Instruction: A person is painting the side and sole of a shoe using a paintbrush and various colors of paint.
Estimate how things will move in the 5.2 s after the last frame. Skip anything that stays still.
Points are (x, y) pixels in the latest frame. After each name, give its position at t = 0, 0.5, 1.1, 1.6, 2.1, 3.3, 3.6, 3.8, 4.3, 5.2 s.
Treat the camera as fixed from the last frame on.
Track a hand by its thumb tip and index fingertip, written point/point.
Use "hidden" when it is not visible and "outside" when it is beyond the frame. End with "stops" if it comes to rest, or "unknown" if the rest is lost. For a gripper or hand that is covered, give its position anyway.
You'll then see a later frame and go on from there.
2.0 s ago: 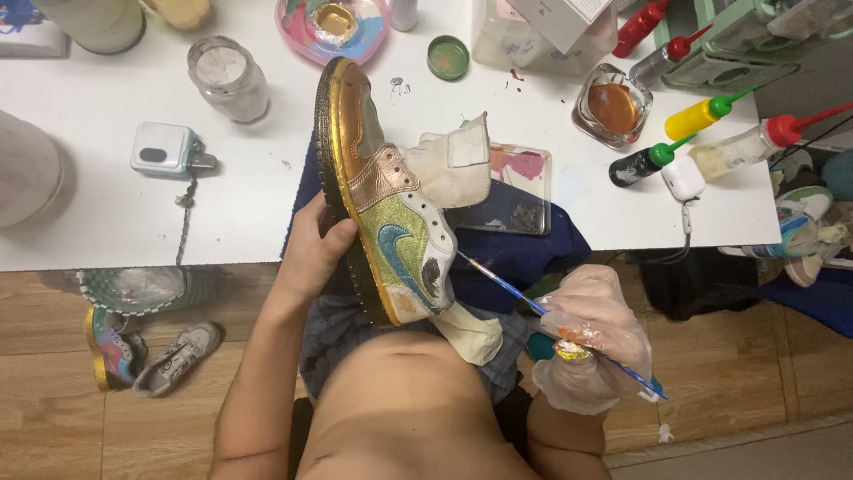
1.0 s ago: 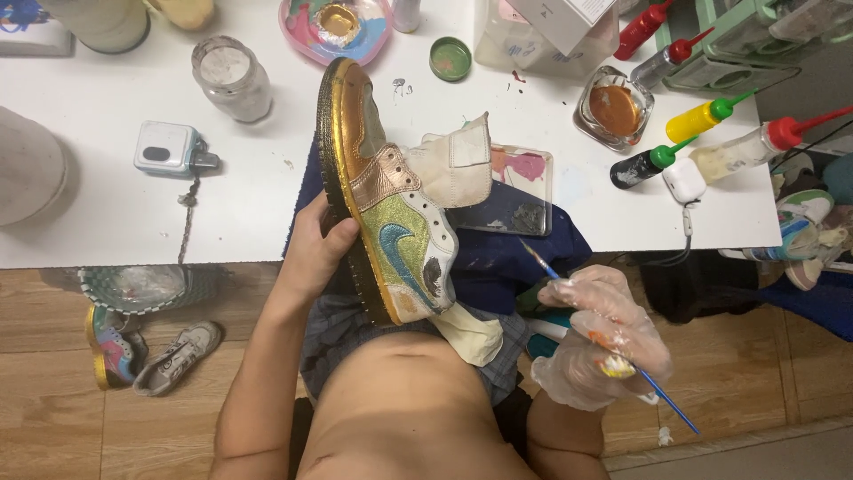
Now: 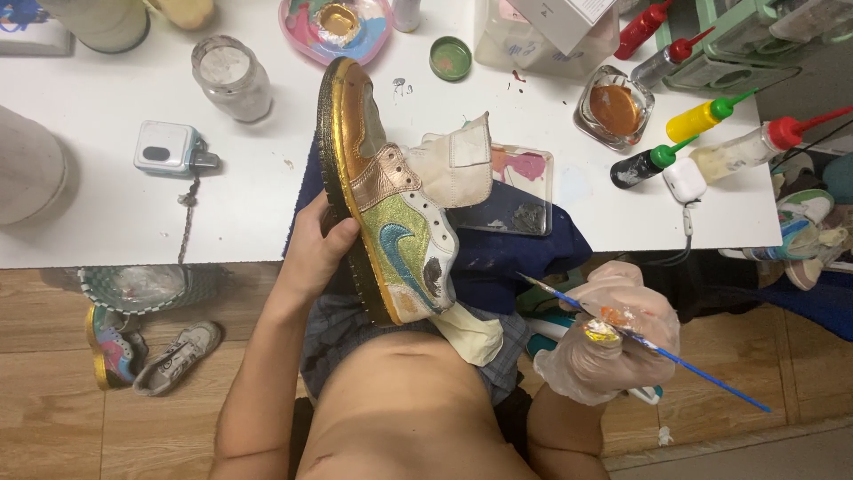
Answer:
thin blue paintbrush: (642, 341) (638, 324) (611, 206) (597, 218) (589, 219) (616, 210) (618, 210) (619, 210) (619, 210) (627, 217)
right hand: (602, 320)/(606, 315) (599, 325)/(601, 308) (585, 190)/(586, 194) (568, 210)/(568, 217) (570, 209)/(572, 216) (605, 194)/(605, 199) (609, 195)/(611, 202) (610, 194)/(611, 198) (608, 195)/(609, 199) (618, 198)/(624, 210)

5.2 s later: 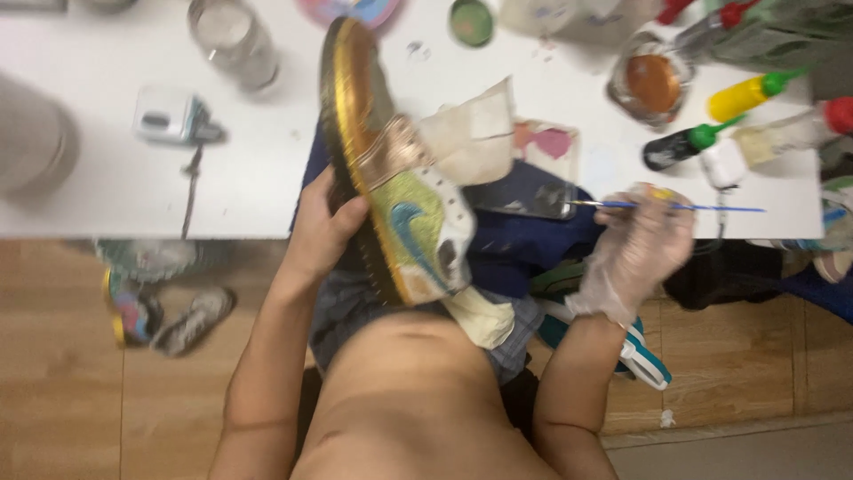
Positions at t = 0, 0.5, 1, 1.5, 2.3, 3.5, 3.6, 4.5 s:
multicolored painted sneaker: (397, 171) (411, 175) stops
thin blue paintbrush: (661, 205) (579, 302) (547, 303) (547, 307) (563, 312) (563, 323) (562, 326) (579, 319)
left hand: (376, 197)/(381, 160) (379, 203)/(386, 154) (388, 205)/(377, 137) stops
right hand: (653, 183)/(659, 197) (543, 294)/(555, 277) (520, 308)/(544, 258) (514, 322)/(530, 271) (515, 337)/(520, 280) (516, 353)/(509, 288) (512, 358)/(504, 293) (499, 360)/(486, 302)

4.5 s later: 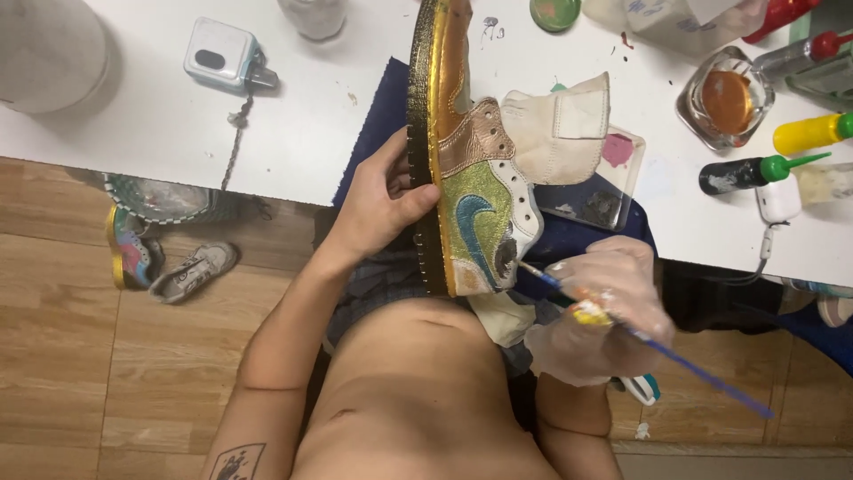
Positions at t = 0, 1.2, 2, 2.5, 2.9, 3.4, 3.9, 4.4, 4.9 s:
thin blue paintbrush: (641, 336) (628, 338) (623, 342) (634, 321) (625, 319) (625, 333) (610, 330) stops
right hand: (554, 368)/(532, 302) (554, 343)/(537, 290) (551, 338)/(539, 290) (550, 333)/(540, 289) (549, 329)/(540, 289) (549, 327)/(541, 290) (541, 314)/(535, 280) (538, 312)/(534, 282) (533, 314)/(535, 287)

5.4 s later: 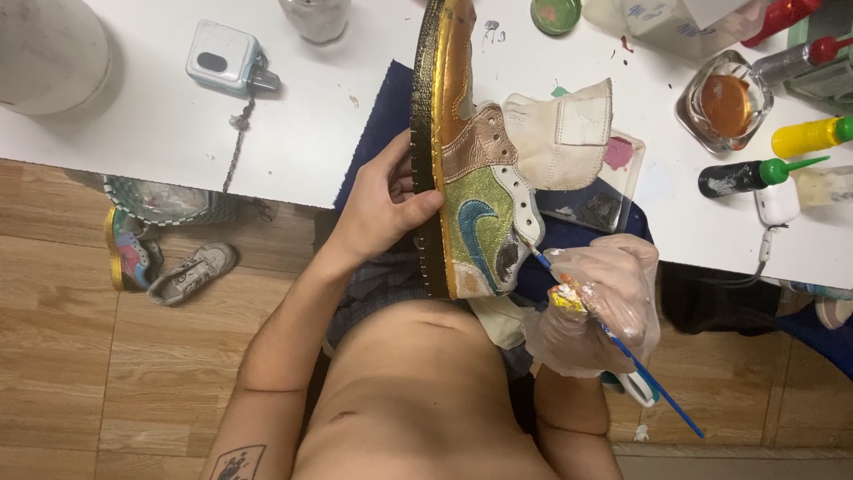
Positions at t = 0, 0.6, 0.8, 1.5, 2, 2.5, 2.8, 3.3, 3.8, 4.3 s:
thin blue paintbrush: (608, 332) (615, 336) (614, 334) (610, 332) (621, 342) (625, 346) (631, 347) (629, 343) (622, 341) (742, 277)
left hand: (446, 193)/(433, 115) (445, 193)/(432, 115) (448, 195)/(434, 116) (446, 194)/(433, 117) (446, 195)/(433, 116) (446, 195)/(432, 116) (446, 193)/(432, 114) (446, 193)/(434, 116) (448, 192)/(440, 118) (445, 190)/(443, 134)
right hand: (533, 310)/(535, 286) (539, 312)/(541, 291) (537, 312)/(540, 291) (537, 308)/(542, 291) (538, 302)/(544, 288) (534, 308)/(543, 297) (533, 305)/(542, 294) (537, 308)/(546, 299) (549, 299)/(561, 295) (722, 261)/(693, 252)

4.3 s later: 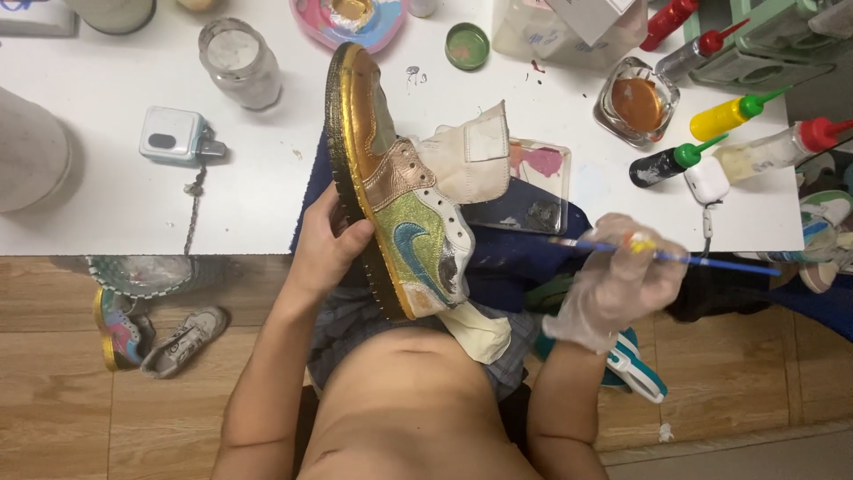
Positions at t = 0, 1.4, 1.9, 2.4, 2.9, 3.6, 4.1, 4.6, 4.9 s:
thin blue paintbrush: (662, 256) (615, 224) (613, 226) (620, 229) (610, 227) (621, 327) (551, 334) (543, 329) (550, 330)
right hand: (640, 245)/(619, 241) (581, 204)/(582, 215) (580, 207)/(586, 219) (591, 208)/(595, 225) (583, 208)/(589, 226) (593, 324)/(591, 308) (508, 327)/(507, 298) (522, 324)/(498, 290) (500, 313)/(499, 279)

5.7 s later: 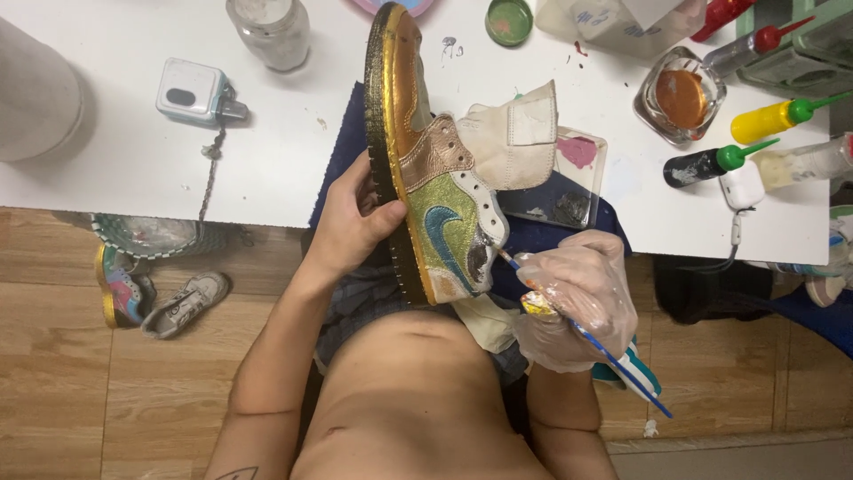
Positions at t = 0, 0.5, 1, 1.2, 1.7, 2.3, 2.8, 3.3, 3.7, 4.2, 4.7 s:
thin blue paintbrush: (580, 328) (593, 345) (586, 342) (591, 344) (585, 347) (591, 349) (619, 285) (625, 298) (610, 309) (619, 325) (618, 321)
right hand: (527, 328)/(534, 287) (535, 340)/(548, 304) (543, 336)/(547, 303) (547, 346)/(558, 309) (537, 334)/(545, 304) (550, 319)/(553, 299) (566, 275)/(555, 274) (551, 268)/(549, 267) (536, 283)/(539, 269) (546, 298)/(545, 271) (541, 304)/(541, 271)

